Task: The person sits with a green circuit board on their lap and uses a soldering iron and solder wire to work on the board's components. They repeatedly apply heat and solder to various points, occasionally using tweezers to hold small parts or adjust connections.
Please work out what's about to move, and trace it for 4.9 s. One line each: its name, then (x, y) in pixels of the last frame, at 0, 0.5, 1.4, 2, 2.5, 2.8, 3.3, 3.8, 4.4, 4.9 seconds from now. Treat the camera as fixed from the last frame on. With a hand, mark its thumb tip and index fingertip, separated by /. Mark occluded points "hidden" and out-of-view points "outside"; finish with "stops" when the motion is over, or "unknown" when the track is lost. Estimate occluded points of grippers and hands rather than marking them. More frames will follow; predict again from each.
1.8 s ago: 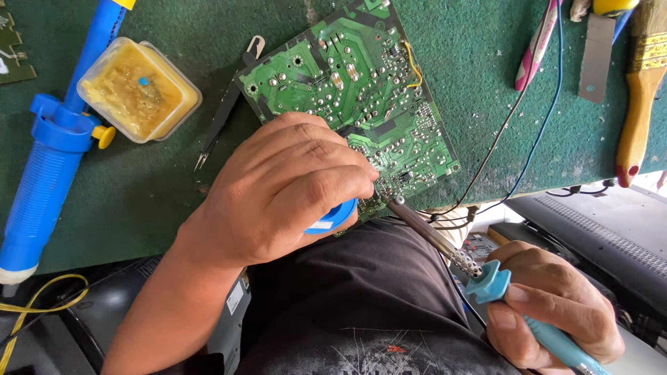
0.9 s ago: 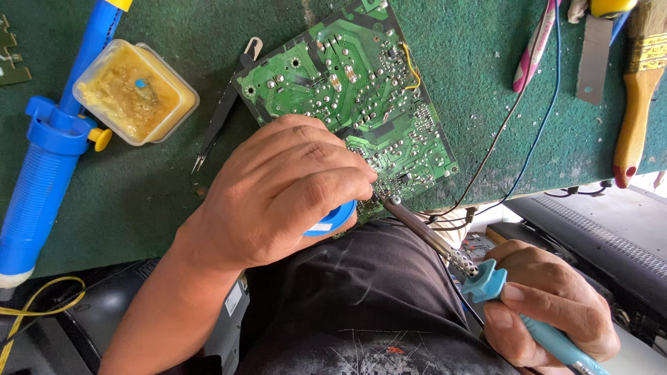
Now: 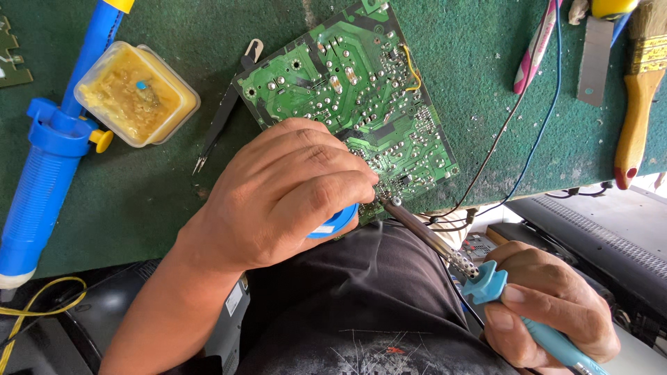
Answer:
light blue soldering iron: (485, 283) (487, 284) (487, 286) (485, 288) (485, 289) (485, 289) outside outside (503, 289) (493, 285)
blue spool of solder wire: (332, 219) (329, 220) (331, 220) (329, 221) (331, 221) (330, 221) (327, 220) (309, 230) (327, 215) (324, 216)
left hand: (368, 195)/(366, 191) (365, 197)/(363, 190) (364, 195)/(363, 190) (364, 196)/(363, 189) (364, 195)/(362, 191) (366, 197)/(363, 191) (371, 209)/(365, 182) (361, 222)/(354, 195) (363, 189)/(359, 181) (356, 188)/(353, 182)
right hand: (497, 315)/(510, 296) (499, 315)/(512, 294) (497, 318)/(512, 297) (494, 319)/(509, 299) (496, 319)/(510, 300) (495, 317)/(513, 300) outside outside (519, 314)/(532, 298) (507, 312)/(519, 291)

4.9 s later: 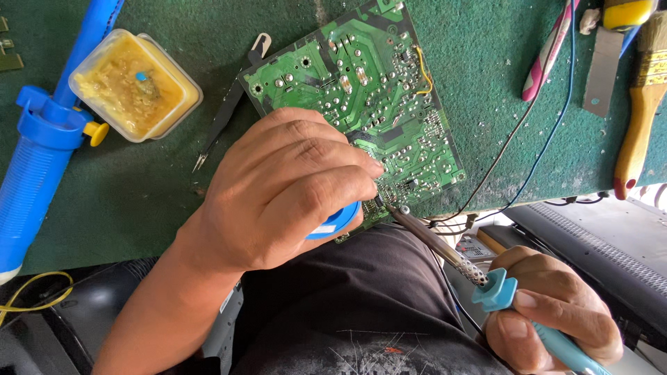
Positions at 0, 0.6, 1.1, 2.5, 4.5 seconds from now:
light blue soldering iron: (495, 291) (502, 296) (512, 296) (644, 233) (612, 263)
blue spool of solder wire: (335, 219) (334, 220) (333, 217) (479, 164) (417, 36)
left hand: (368, 192)/(365, 186) (370, 193)/(366, 187) (369, 193)/(366, 180) (462, 115)/outside (477, 86)/outside
right hand: (507, 318)/(522, 298) (514, 321)/(528, 304) (532, 322)/(549, 308) outside/(666, 240) (632, 304)/(638, 281)

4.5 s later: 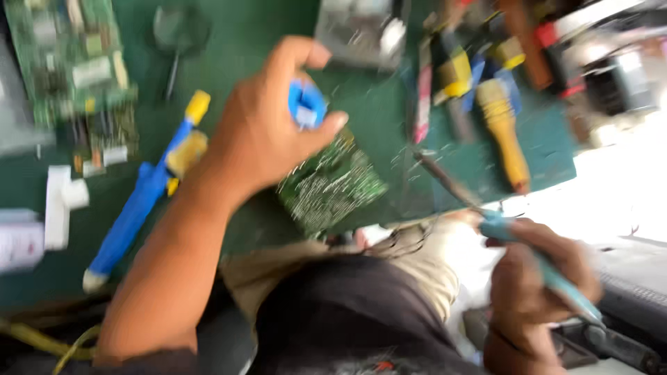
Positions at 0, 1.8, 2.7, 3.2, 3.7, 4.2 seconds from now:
light blue soldering iron: (498, 227) (475, 260) (433, 248) (423, 246) stops
blue spool of solder wire: (305, 105) (242, 90) stops
green circuit board with yellow wire: (328, 182) (328, 182) (322, 167) stops
left hand: (340, 121)/(326, 62) (290, 135)/(242, 99) (342, 216)/(267, 161) (346, 217)/(255, 161) stops
right hand: (519, 253)/(520, 237) (492, 272)/(506, 265) (448, 260)/(457, 252) (438, 258)/(443, 249) stops

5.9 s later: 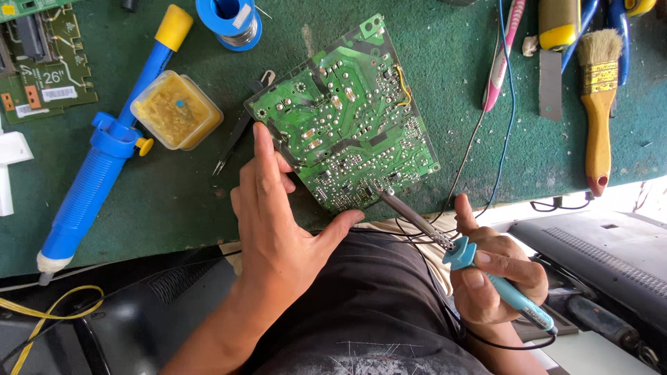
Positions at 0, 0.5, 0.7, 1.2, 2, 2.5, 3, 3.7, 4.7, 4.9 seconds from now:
light blue soldering iron: (460, 254) (458, 253) (463, 255) (461, 254) (460, 255) (463, 255) (460, 255) (507, 261) outside outside
green circuit board with yellow wire: (344, 121) (344, 118) (344, 117) (344, 117) (345, 115) (345, 115) (345, 115) (342, 113) (342, 73) (326, 30)
left hand: (363, 211)/(258, 134) (364, 210)/(257, 134) (363, 209)/(258, 133) (363, 209)/(258, 132) (363, 206)/(258, 131) (363, 207)/(257, 131) (362, 207)/(258, 131) (362, 205)/(256, 131) (344, 157)/(290, 64) (330, 118)/(271, 16)
right hand: (479, 272)/(482, 265) (480, 272)/(482, 267) (485, 274)/(487, 267) (481, 271)/(484, 265) (481, 270)/(483, 265) (482, 272)/(484, 266) (480, 270)/(483, 265) (526, 287)/(543, 279) outside outside

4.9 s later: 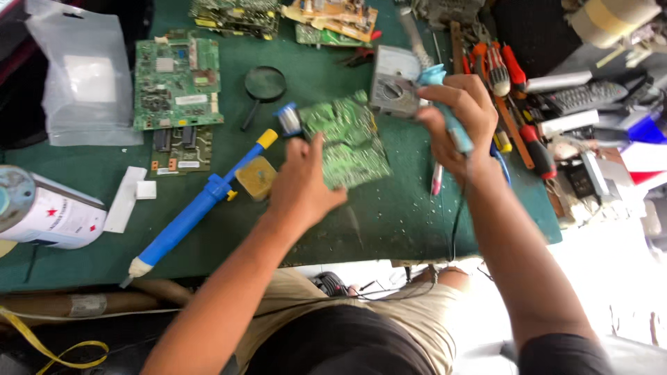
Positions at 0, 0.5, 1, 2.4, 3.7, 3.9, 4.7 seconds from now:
light blue soldering iron: (432, 77) (404, 156) (412, 174) (403, 196) stops
green circuit board with yellow wire: (345, 143) (334, 121) (337, 126) (336, 121) stops
left hand: (343, 188)/(318, 135) (329, 171)/(302, 105) (332, 180)/(300, 117) stops
right hand: (416, 110)/(420, 92) (414, 155)/(420, 154) (419, 180)/(426, 180) (414, 206)/(418, 191) (410, 200)/(416, 198) stops

